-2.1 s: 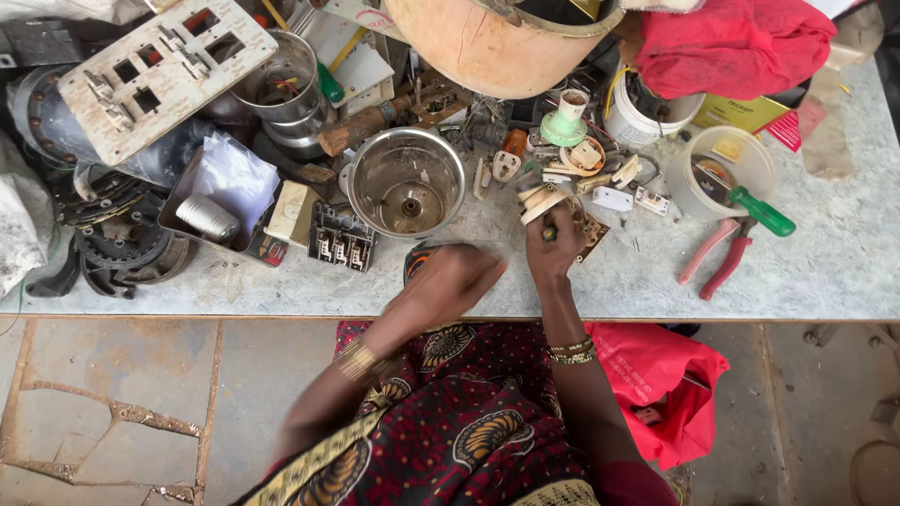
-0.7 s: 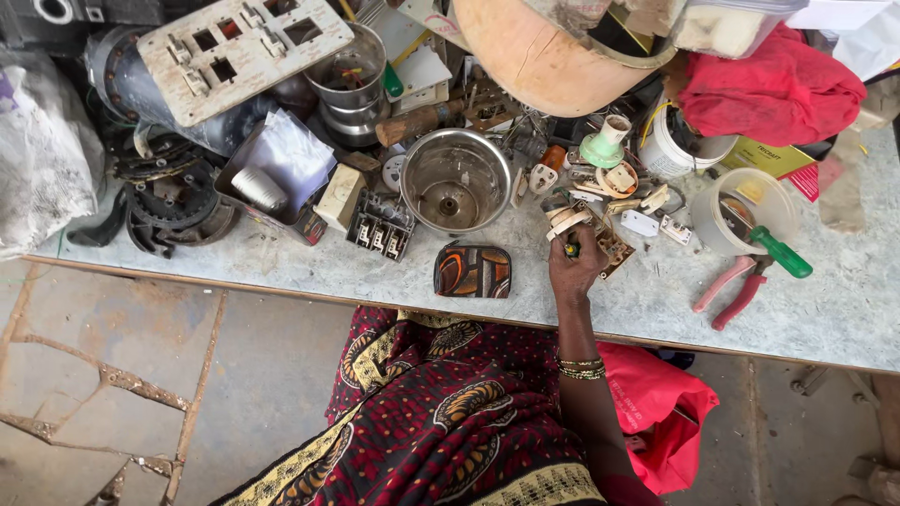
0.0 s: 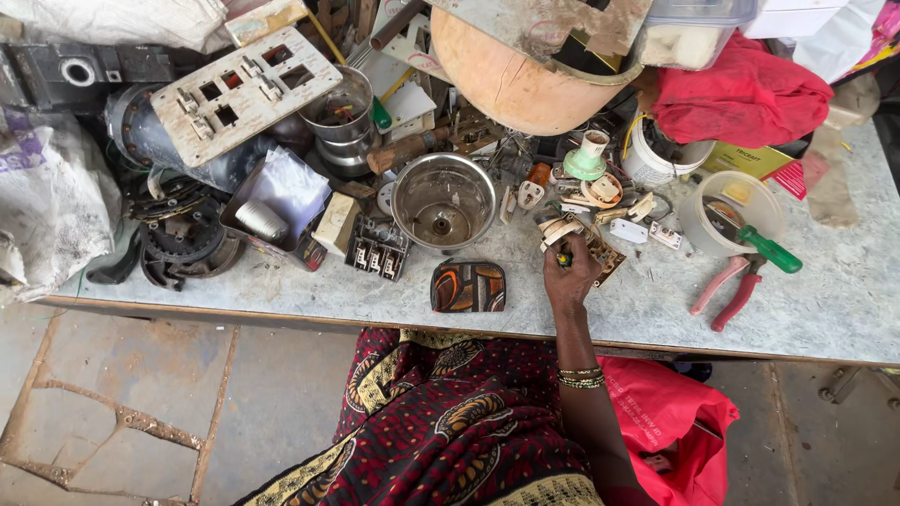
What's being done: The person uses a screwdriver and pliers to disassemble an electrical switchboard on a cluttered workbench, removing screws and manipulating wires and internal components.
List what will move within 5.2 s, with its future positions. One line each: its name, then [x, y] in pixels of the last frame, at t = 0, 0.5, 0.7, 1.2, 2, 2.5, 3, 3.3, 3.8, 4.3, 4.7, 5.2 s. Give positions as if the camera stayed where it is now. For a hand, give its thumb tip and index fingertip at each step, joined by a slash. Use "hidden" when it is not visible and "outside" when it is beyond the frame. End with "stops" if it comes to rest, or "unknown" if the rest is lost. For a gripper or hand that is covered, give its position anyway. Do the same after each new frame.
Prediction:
round white bulb holder: [560, 231] [569, 232] [557, 232] [598, 246] [587, 243] [593, 199] [575, 210] [554, 219] [539, 227] [554, 233] [569, 226] [575, 226]
green screwdriver with yellow collar: [562, 259] [582, 259] [579, 253] [619, 274] [587, 274] [608, 222] [580, 238] [615, 253] [579, 277] [596, 247] [603, 242] [567, 270]
left hand: [371, 340]/[370, 344] [340, 411]/[332, 425] [350, 380]/[345, 389] [597, 230]/[589, 200] [579, 218]/[583, 218] [587, 187]/[579, 173] [560, 191]/[572, 187] [540, 193]/[557, 196] [530, 198]/[547, 201] [540, 197]/[560, 190] [557, 205]/[561, 187] [556, 198]/[567, 215]
right hand: [555, 243]/[562, 236] [567, 232]/[573, 233] [561, 232]/[564, 237] [594, 249]/[598, 261] [585, 254]/[587, 254] [598, 208]/[605, 198] [574, 213]/[581, 211] [613, 232]/[622, 209] [589, 285]/[569, 262] [578, 228]/[584, 224] [583, 227]/[578, 235] [562, 244]/[569, 245]

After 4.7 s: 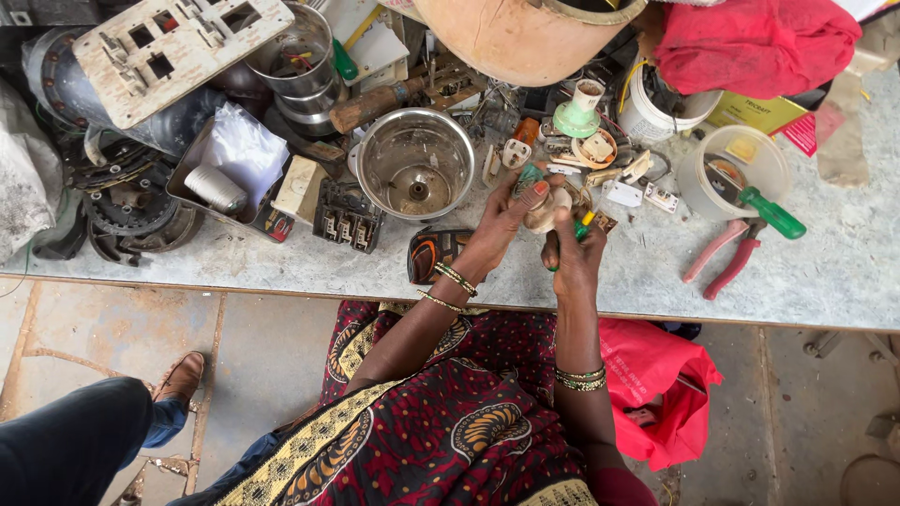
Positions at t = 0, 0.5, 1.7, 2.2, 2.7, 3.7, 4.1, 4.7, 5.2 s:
round white bulb holder: [547, 207] [556, 205] [570, 202] [555, 207] [560, 209] [587, 217] [570, 228] [580, 219] [572, 218]
green screwdriver with yellow collar: [584, 225] [546, 253] [595, 235] [573, 253] [545, 244] [615, 235] [610, 243] [615, 220] [607, 247]
small green plastic fragment: [529, 174] hidden [564, 164] hidden hidden [547, 191] hidden hidden hidden
left hand: [533, 185]/[541, 163] [537, 173]/[549, 191] [555, 174]/[562, 156] [541, 171]/[549, 171] [543, 167]/[557, 175] [541, 195]/[534, 152] [548, 240]/[543, 208] [547, 214]/[564, 185] [529, 237]/[552, 170]
right hand: [562, 208]/[557, 216] [542, 225]/[548, 226] [562, 218]/[595, 181] [542, 232]/[581, 197] [541, 223]/[560, 190] [581, 224]/[587, 193] [561, 257]/[573, 204] [581, 217]/[574, 197] [559, 247]/[593, 194]

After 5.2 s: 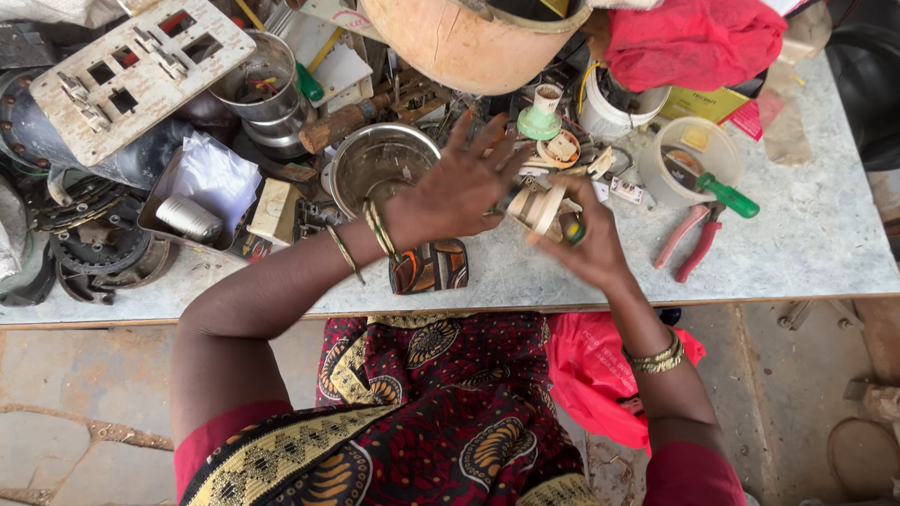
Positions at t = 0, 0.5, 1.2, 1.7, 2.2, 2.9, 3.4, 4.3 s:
round white bulb holder: [539, 208] [517, 241] [546, 211] [569, 220] [568, 248] [576, 184] [546, 188] [545, 190]
green screwdriver with yellow collar: [575, 232] [534, 279] [578, 224] [592, 254] [570, 280] [618, 193] [525, 241] [587, 181]
dark green bulb holder insert: hidden hidden hidden hidden hidden hidden [546, 191] [522, 199]
left hand: [501, 233]/[514, 166] [489, 252]/[481, 238] [514, 195]/[522, 184] [529, 248]/[521, 219] [490, 226]/[470, 207] [472, 85]/[458, 46] [544, 216]/[541, 163] [516, 204]/[512, 185]
right hand: [531, 238]/[555, 183] [533, 265]/[510, 226] [547, 232]/[559, 188] [554, 247]/[591, 203] [554, 263]/[571, 238] [588, 194]/[583, 165] [587, 168]/[534, 163] [583, 180]/[528, 166]

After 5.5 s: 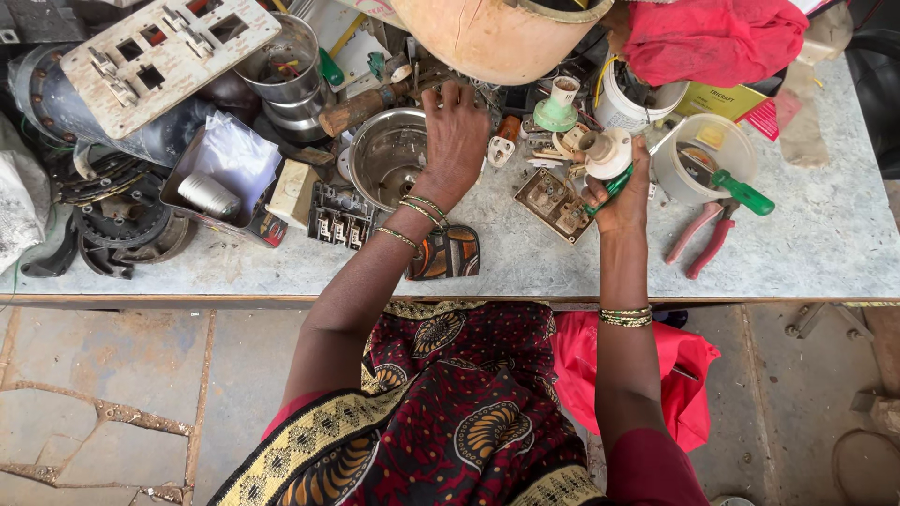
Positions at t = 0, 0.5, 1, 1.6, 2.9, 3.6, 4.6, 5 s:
round white bulb holder: [606, 152] [606, 178] [563, 164] [514, 189] [515, 199] stops
green screwdriver with yellow collar: [616, 181] [608, 207] [589, 193] [598, 173] [543, 240] [537, 239] [541, 240] [572, 252]
left hand: [472, 129]/[471, 125] [547, 187]/[546, 164] [513, 172]/[521, 166] [497, 164]/[528, 160] [508, 173]/[513, 156] stops
right hand: [646, 137]/[598, 136] [651, 163]/[586, 157] [550, 172]/[574, 147] [583, 181]/[595, 156] [541, 250]/[540, 230] [533, 248]/[531, 232] [534, 248]/[538, 224] [564, 261]/[568, 236]

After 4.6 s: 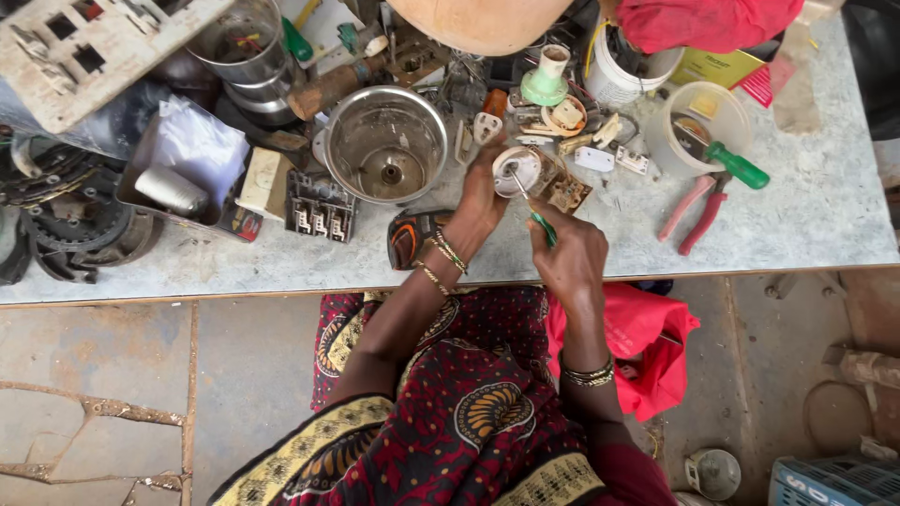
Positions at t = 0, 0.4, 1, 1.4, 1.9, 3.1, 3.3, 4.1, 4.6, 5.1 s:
round white bulb holder: [516, 171] [512, 173] [510, 176] [492, 163] [506, 172] [503, 185] [504, 187] [510, 192] [514, 197] [518, 191]
green screwdriver with yellow collar: [539, 221] [570, 232] [552, 214] [549, 205] [574, 193] [543, 202] [539, 200] [527, 194] [534, 197] [603, 219]
left hand: [502, 146]/[507, 130] [503, 142]/[505, 125] [521, 188]/[511, 133] [509, 178]/[485, 139] [517, 192]/[505, 160] [525, 177]/[508, 178] [523, 173]/[510, 178] [522, 189]/[516, 180] [530, 188]/[522, 182] [530, 180]/[521, 182]
right hand: [531, 229]/[535, 204] [561, 242]/[566, 215] [544, 220]/[549, 200] [544, 214]/[550, 193] [582, 204]/[591, 180] [619, 227]/[592, 229] [578, 195]/[568, 200] [588, 210]/[570, 225] [613, 196]/[593, 214] [718, 226]/[667, 238]

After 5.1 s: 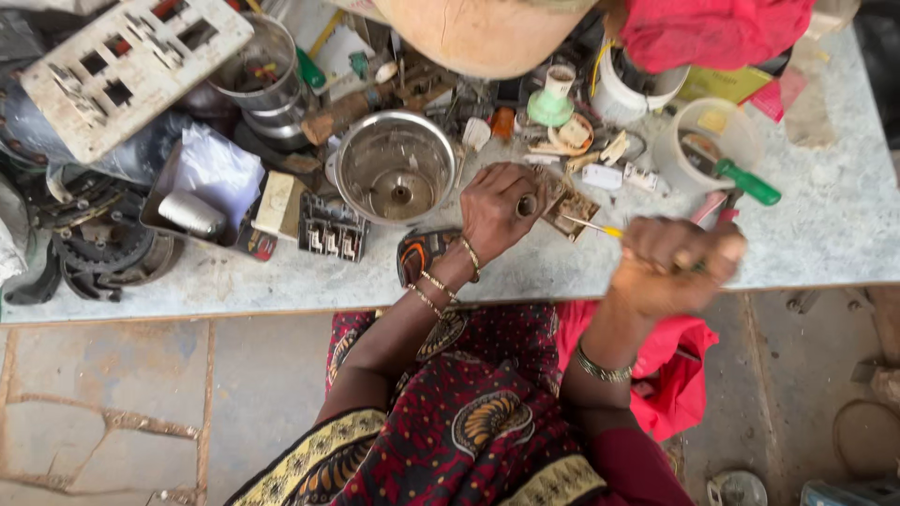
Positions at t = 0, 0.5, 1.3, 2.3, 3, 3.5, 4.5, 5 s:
round white bulb holder: [527, 204] [530, 202] [529, 196] [503, 188] [502, 192] [499, 193] [515, 204] [521, 199]
green screwdriver with yellow collar: [616, 233] [626, 223] [525, 245] [538, 250] [531, 245] [530, 243] [532, 223] [544, 213]
left hand: [539, 192]/[530, 195] [548, 186]/[547, 172] [560, 175]/[552, 164] [498, 155]/[537, 151] [499, 158]/[535, 155] [496, 162]/[530, 155] [515, 177]/[547, 172] [519, 170]/[533, 151]
right hand: [737, 242]/[683, 253] [674, 211]/[669, 203] [520, 253]/[533, 246] [548, 268]/[541, 245] [552, 261]/[532, 246] [536, 265]/[535, 242] [513, 215]/[524, 205] [521, 202]/[527, 201]

